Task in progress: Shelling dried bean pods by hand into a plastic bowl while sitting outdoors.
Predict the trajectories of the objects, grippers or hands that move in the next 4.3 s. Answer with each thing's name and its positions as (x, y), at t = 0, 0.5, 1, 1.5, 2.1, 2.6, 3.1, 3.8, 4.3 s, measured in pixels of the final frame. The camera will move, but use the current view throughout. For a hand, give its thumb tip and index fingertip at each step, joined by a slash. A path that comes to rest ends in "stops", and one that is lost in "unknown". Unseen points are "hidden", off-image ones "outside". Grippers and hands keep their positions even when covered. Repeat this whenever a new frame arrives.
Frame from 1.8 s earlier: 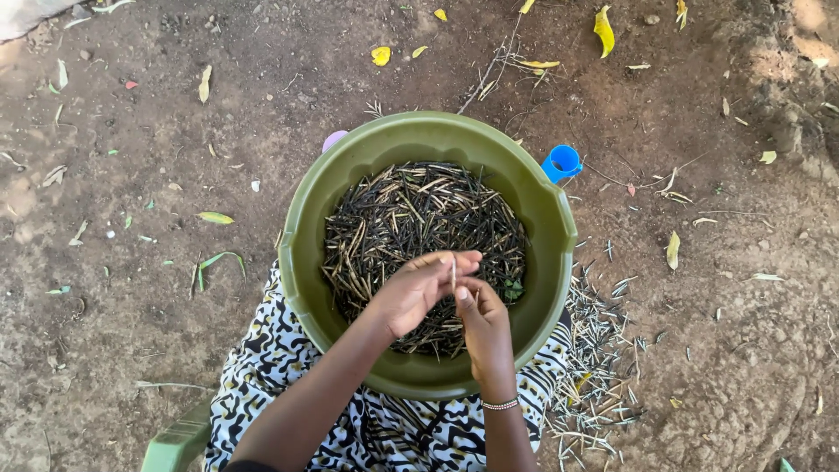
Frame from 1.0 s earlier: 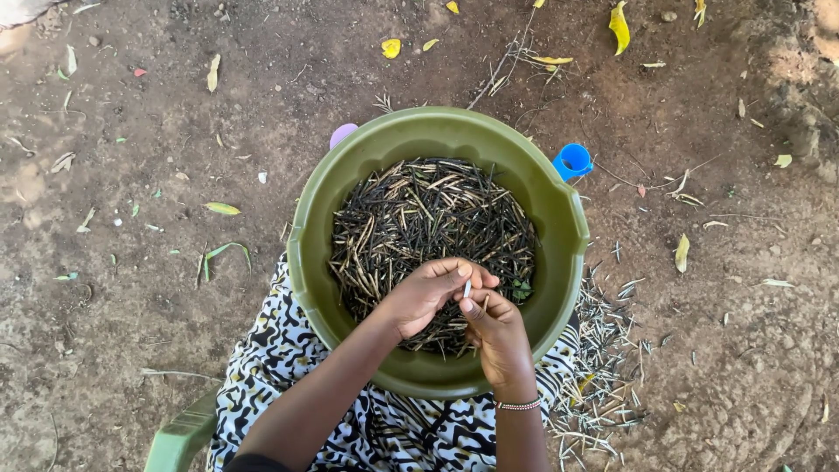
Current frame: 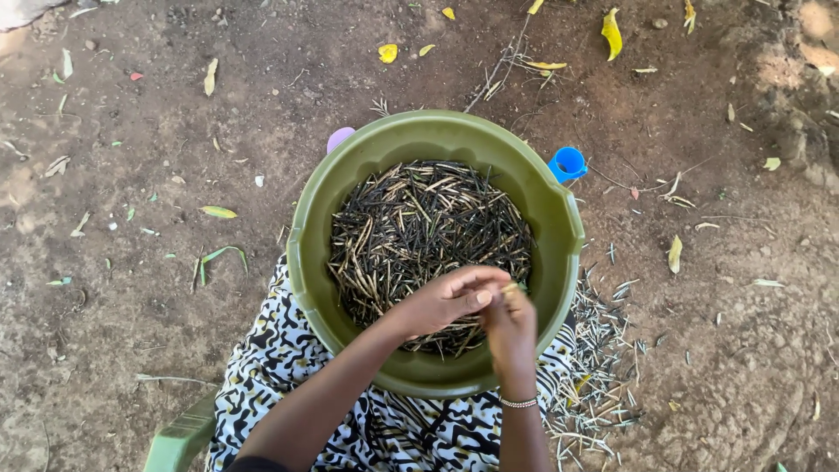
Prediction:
left hand: (491, 293)/(506, 282) (474, 249)/(476, 246) (449, 224)/(468, 220) (496, 266)/(498, 260) (493, 276)/(499, 270) (510, 259)/(504, 256) (514, 289)/(513, 299) (522, 293)/(520, 303) (520, 292)/(520, 298)
right hand: (493, 288)/(483, 299) (587, 301)/(620, 290) (446, 308)/(444, 292) (434, 348)/(432, 321) (441, 346)/(441, 319) (486, 298)/(487, 292) (537, 290)/(533, 297) (538, 291)/(530, 290) (530, 291)/(533, 288)

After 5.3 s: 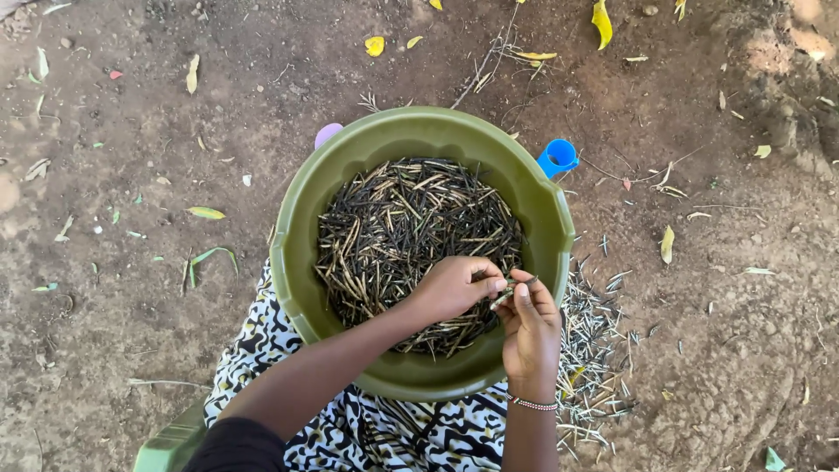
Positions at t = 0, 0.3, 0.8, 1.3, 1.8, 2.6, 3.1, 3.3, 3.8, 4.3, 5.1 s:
dark bean pod: hidden hidden hidden (470, 270) (497, 282) (498, 281) (506, 281) (506, 281) (507, 271) (502, 280) (508, 284)
left hand: (502, 281)/(503, 291) (502, 280)/(502, 298) (503, 263)/(507, 259) (479, 229)/(511, 243) (500, 269)/(507, 262) (499, 272)/(498, 265) (509, 276)/(507, 267) (510, 275)/(506, 264) (501, 268)/(500, 263) (497, 268)/(499, 265) (510, 275)/(508, 279)
right hand: (520, 286)/(515, 275) (527, 286)/(520, 277) (520, 288)/(506, 281) (500, 290)/(501, 274) (500, 289)/(486, 292) (507, 286)/(490, 290) (512, 285)/(503, 285) (508, 283)/(506, 284) (511, 286)/(496, 287) (509, 285)/(501, 279) (522, 285)/(511, 286)

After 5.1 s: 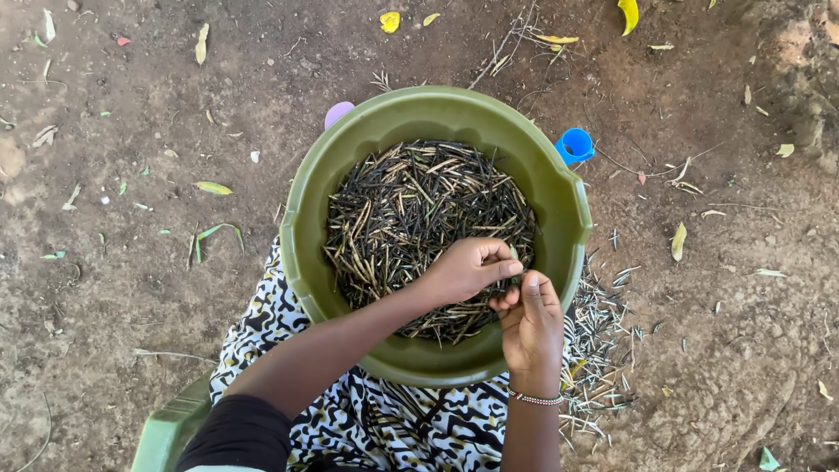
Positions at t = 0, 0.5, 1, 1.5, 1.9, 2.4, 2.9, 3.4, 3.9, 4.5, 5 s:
left hand: (525, 264)/(523, 269) (523, 269)/(514, 278) (515, 271)/(511, 268) (517, 276)/(513, 273) (518, 282)/(516, 276) (501, 255)/(508, 271) (515, 319)/(492, 323) (520, 308)/(506, 314) (513, 265)/(524, 280) (528, 343)/(542, 305) (493, 239)/(509, 237)
right hand: (535, 276)/(523, 275) (536, 278)/(521, 279) (522, 279)/(519, 275) (522, 281)/(527, 272) (529, 279)/(529, 272) (528, 287)/(526, 272) (521, 275)/(519, 265) (526, 277)/(519, 275) (531, 279)/(522, 281) (541, 285)/(522, 286) (606, 296)/(636, 282)

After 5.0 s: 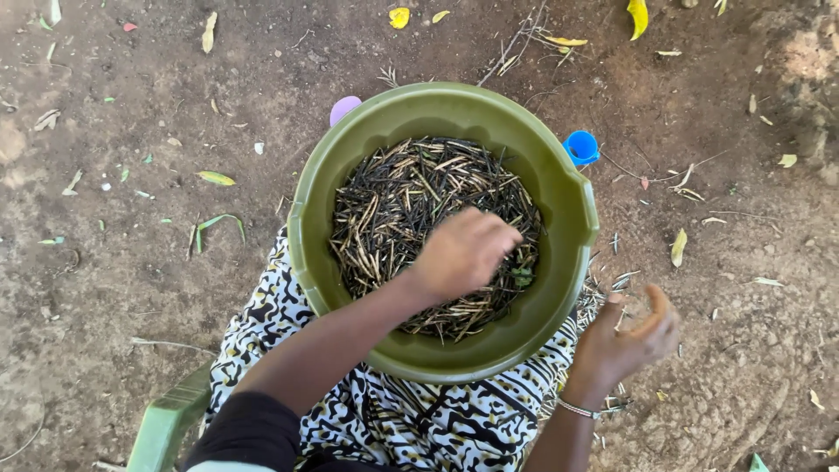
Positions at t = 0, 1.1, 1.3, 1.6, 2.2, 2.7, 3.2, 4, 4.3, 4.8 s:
long pale bean pod: hidden hidden hidden hidden (525, 279) (511, 286) (510, 277) stops
left hand: (501, 237)/(516, 236) (458, 172)/(464, 165) (449, 179)/(460, 173) (450, 191)/(452, 195) (488, 292)/(475, 303) (495, 294)/(487, 315) (492, 288)/(488, 304) (494, 283)/(487, 303) (491, 281)/(483, 299) (486, 280)/(478, 297)
right hand: (610, 297)/(640, 284) (410, 332)/(408, 308) (409, 332)/(408, 307) (412, 326)/(411, 303) (517, 279)/(500, 278) (514, 285)/(500, 295) (512, 278)/(504, 274) (511, 280)/(501, 277) (501, 281)/(498, 270) (502, 280)/(494, 265)

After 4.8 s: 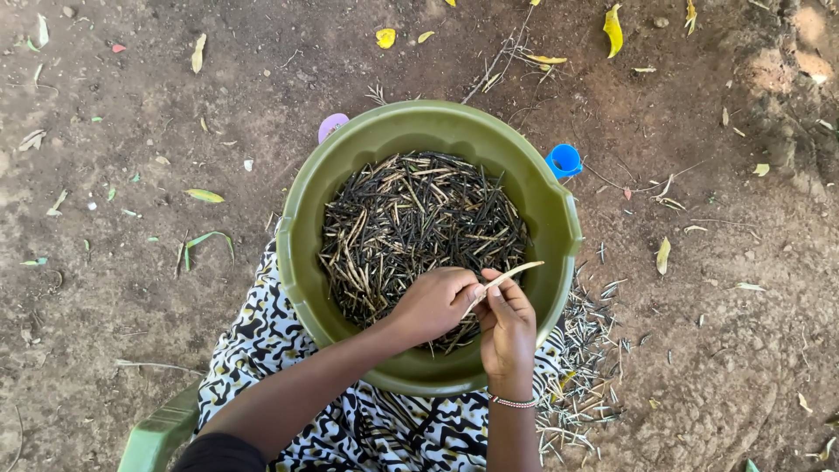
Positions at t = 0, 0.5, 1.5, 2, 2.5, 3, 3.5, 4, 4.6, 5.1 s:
long pale bean pod: (497, 282) (493, 306) (483, 294) (466, 286) (446, 276) (466, 278) (477, 284) (496, 273) (647, 341) hidden
left hand: (477, 287)/(469, 304) (482, 319)/(473, 325) (477, 293)/(463, 301) (472, 275)/(469, 270) (442, 240)/(437, 237) (471, 277)/(468, 266) (469, 269)/(473, 261) (439, 241)/(448, 245) (449, 264)/(465, 263) (436, 233)/(431, 242)
right hand: (493, 287)/(485, 273) (505, 288)/(494, 282) (484, 291)/(489, 275) (462, 287)/(450, 291) (463, 298)/(448, 293) (469, 286)/(455, 283) (498, 284)/(479, 284) (524, 283)/(503, 283) (650, 330)/(663, 337) (486, 290)/(482, 275)

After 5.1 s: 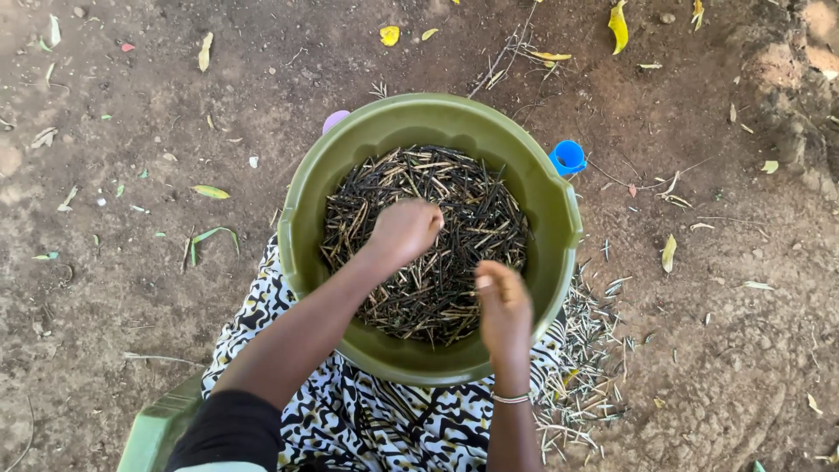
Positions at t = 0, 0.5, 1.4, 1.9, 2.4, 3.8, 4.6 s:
left hand: (436, 227)/(432, 236) (406, 198)/(416, 195) (497, 274)/(495, 270) (492, 273)/(492, 285) (488, 267)/(479, 285) (484, 267)/(477, 274) (478, 255)/(476, 259)
right hand: (485, 283)/(481, 268) (434, 325)/(440, 298) (514, 276)/(505, 273) (510, 274)/(506, 279) (500, 273)/(497, 276) (497, 279)/(500, 272) (511, 278)/(514, 267)

